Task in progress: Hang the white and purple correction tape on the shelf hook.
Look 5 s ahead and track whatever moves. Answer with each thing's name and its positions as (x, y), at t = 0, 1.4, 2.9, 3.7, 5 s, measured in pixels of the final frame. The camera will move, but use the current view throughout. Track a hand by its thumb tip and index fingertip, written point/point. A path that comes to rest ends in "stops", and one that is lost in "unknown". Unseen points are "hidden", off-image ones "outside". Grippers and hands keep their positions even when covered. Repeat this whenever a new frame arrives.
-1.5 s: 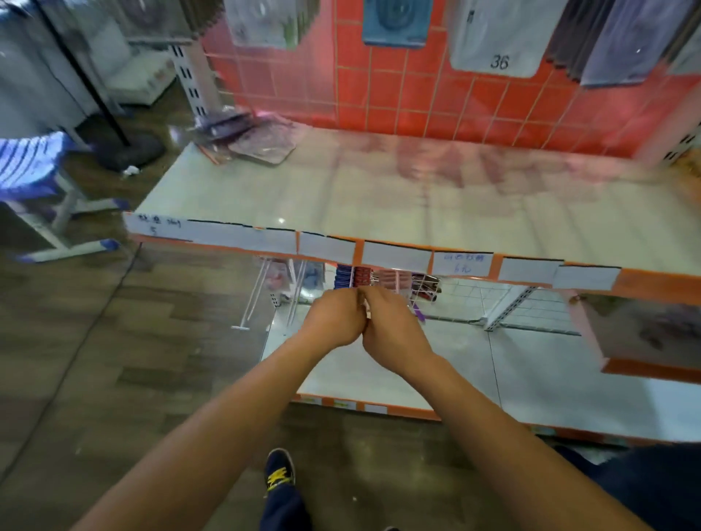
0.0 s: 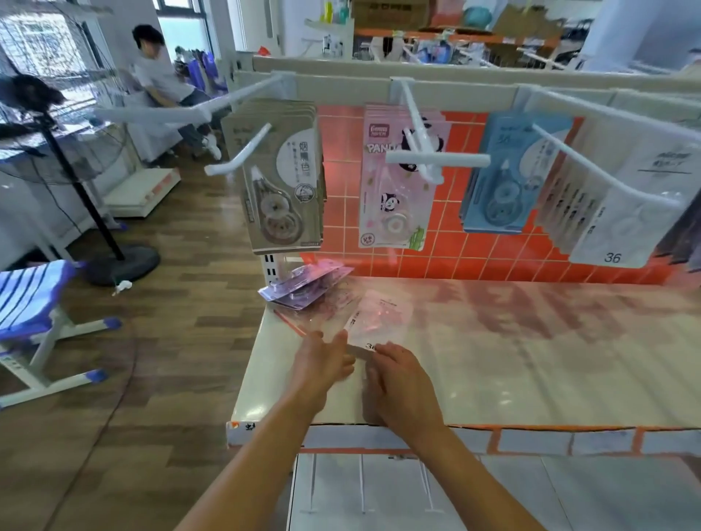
white correction tape pack: (378, 322) (670, 302) (665, 218) (648, 211) (648, 211)
purple correction tape pack: (296, 281) (296, 281) (296, 281) (296, 281) (358, 308)
purple correction tape pack: (315, 289) (315, 289) (315, 289) (315, 289) (367, 320)
left hand: (345, 329)/(335, 335) (587, 335)/(623, 326) (637, 254)/(636, 250) (482, 312)/(482, 308) (356, 338)/(348, 306)
right hand: (374, 374)/(367, 368) outside (694, 169)/(694, 181) (573, 285)/(584, 281) (369, 323)/(367, 322)

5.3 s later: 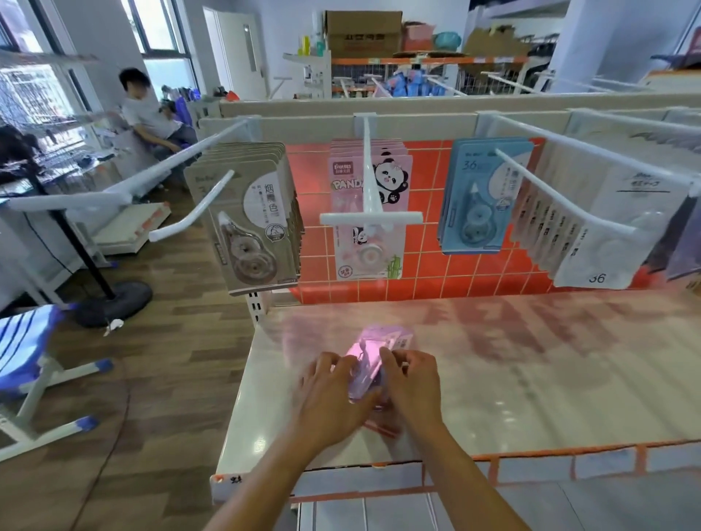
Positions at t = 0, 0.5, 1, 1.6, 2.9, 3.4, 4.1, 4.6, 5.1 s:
purple correction tape pack: (370, 359) (402, 342) (519, 354) outside outside outside stops
purple correction tape pack: (392, 342) (403, 377) (403, 377) (403, 377) (403, 377) (403, 377) (408, 358) (417, 353) (523, 366)
left hand: (380, 385)/(362, 361) (404, 385)/(384, 337) (501, 399)/(492, 367) outside outside/(666, 268) (611, 334)/(591, 325) (404, 377)/(385, 361) (434, 376)/(398, 353) (531, 421)/(510, 360)
right hand: (380, 346)/(384, 372) (426, 341)/(417, 344) (532, 326)/(530, 344) outside outside (674, 284)/(679, 279) (440, 370)/(437, 353) (437, 358)/(439, 343) (547, 334)/(536, 337)

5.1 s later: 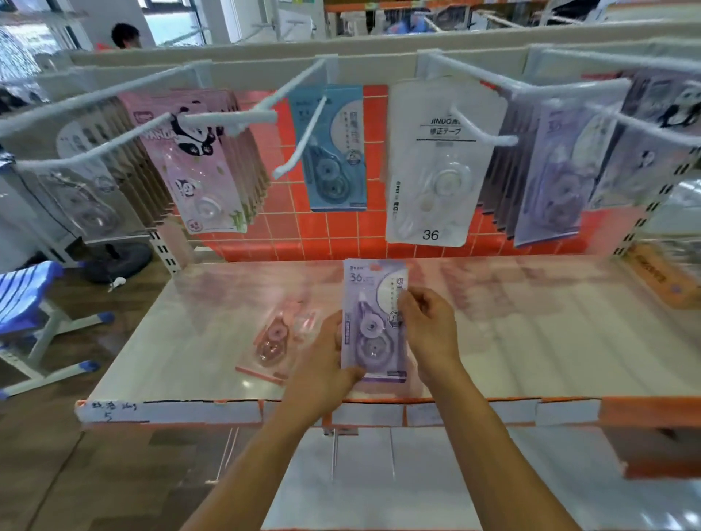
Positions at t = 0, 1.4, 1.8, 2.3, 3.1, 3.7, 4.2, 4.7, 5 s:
purple correction tape pack: (375, 321) (674, 232) (633, 217) (563, 175) (574, 182) stops
pink correction tape pack: (277, 340) (277, 340) (277, 340) (277, 340) (278, 344) (288, 334) (322, 322) (377, 409) (356, 487)
left hand: (368, 370)/(358, 314) (596, 304)/(610, 239) (569, 287)/(586, 222) (530, 243)/(516, 195) (354, 326)/(332, 298) (300, 334)/(274, 308) (332, 335)/(316, 293) (376, 458)/(352, 359) (355, 507)/(339, 414)
right hand: (401, 290)/(393, 294) outside outside/(688, 175) (604, 132)/(616, 140) (394, 313)/(390, 318) (308, 334)/(312, 337) (356, 329)/(356, 319) (403, 391)/(396, 397) (398, 448)/(388, 446)

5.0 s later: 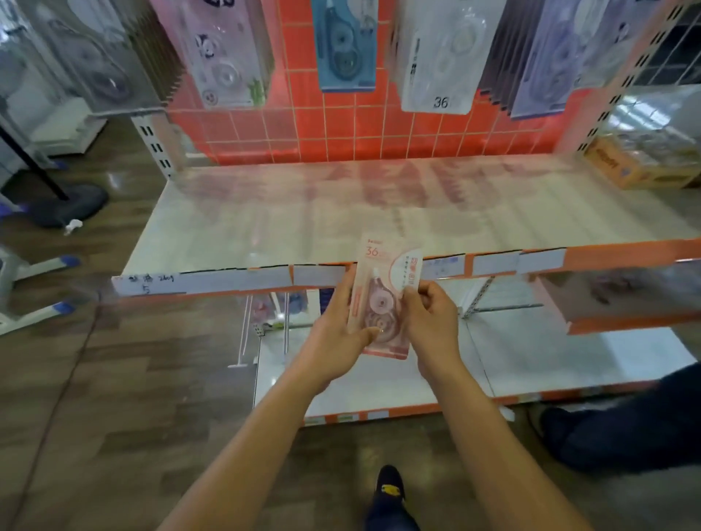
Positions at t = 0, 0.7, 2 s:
pink correction tape pack: (384, 301) (342, 393) (382, 356)
left hand: (379, 327)/(360, 263) (352, 410)/(347, 399) (380, 353)/(372, 350)
right hand: (409, 286)/(401, 286) (368, 368)/(367, 371) (390, 333)/(390, 335)

